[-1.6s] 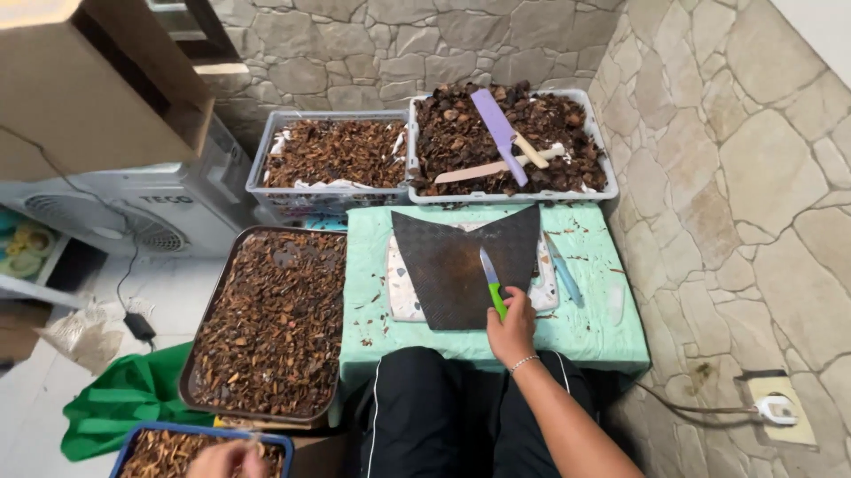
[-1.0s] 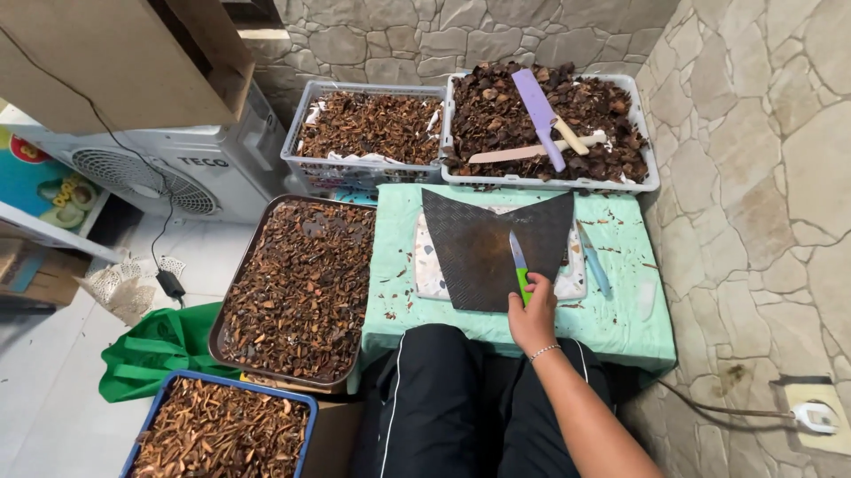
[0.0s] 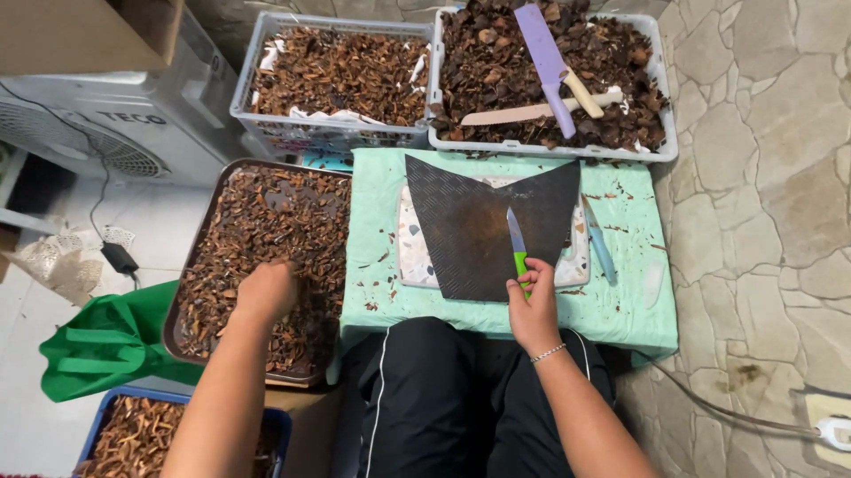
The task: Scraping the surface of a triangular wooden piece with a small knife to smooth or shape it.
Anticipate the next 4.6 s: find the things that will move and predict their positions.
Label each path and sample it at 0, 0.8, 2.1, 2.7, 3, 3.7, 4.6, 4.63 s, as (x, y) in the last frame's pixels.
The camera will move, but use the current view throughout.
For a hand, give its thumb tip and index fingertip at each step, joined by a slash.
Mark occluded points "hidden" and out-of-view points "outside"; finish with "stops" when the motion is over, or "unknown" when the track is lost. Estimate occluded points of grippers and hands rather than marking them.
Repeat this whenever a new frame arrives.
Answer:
small green-handled knife: (519, 248) (518, 247) (500, 264) (497, 261) (497, 262) (496, 268) (493, 259) (493, 260)
small brown wooden piece: hidden (293, 256) (477, 252) stops
left hand: (289, 284)/(293, 269) (301, 252)/(299, 251) (471, 252)/(480, 244) (479, 251)/(480, 245) (479, 250)/(480, 244) (480, 251)/(481, 248) stops
right hand: (510, 284)/(525, 264) (510, 281)/(524, 263) (500, 297)/(504, 273) (498, 291)/(499, 274) (498, 290)/(498, 274) (499, 297)/(505, 299) (506, 296)/(509, 277) (506, 296)/(509, 277)

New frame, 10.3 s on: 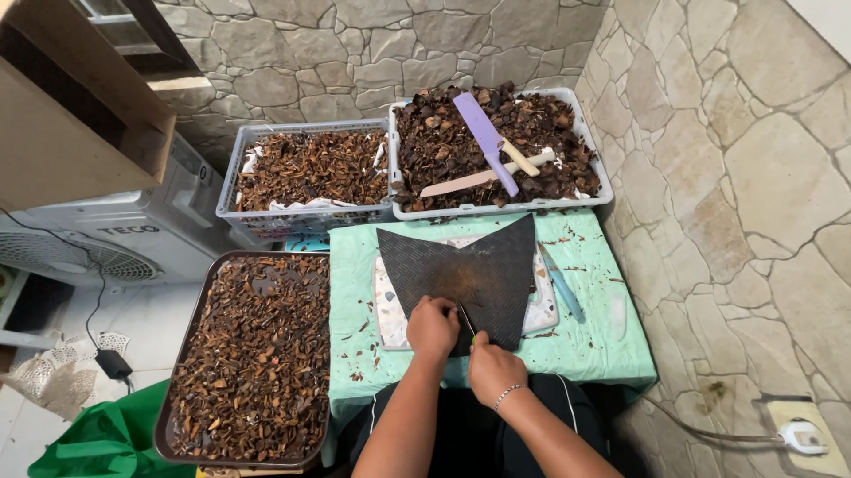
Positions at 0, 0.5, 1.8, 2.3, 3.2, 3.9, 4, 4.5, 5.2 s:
small green-handled knife: (469, 323) (466, 320) (470, 326) (469, 325) (468, 322) (483, 314) (494, 310) (476, 322) (500, 288)
left hand: (452, 309)/(453, 308) (452, 311)/(454, 308) (453, 307)/(454, 308) (452, 308)/(454, 307) (451, 307)/(452, 310) (453, 310)/(453, 310) (455, 312)/(454, 310) (455, 314)/(454, 308) (470, 313)/(455, 304)
right hand: (475, 350)/(481, 354) (485, 358)/(480, 348) (475, 351)/(484, 355) (476, 351)/(482, 352) (485, 355)/(481, 348) (489, 340)/(498, 341) (494, 335)/(503, 335) (482, 345)/(491, 337) (502, 323)/(509, 306)

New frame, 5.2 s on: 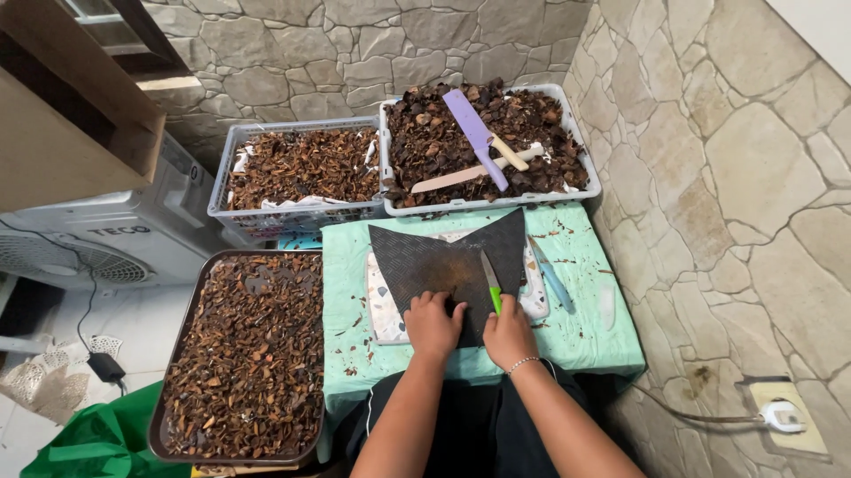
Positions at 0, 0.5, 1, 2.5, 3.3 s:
left hand: (462, 306)/(448, 297) (459, 305)/(450, 297) (454, 309)/(451, 295) (449, 306)/(447, 306) (355, 376)/(358, 364)

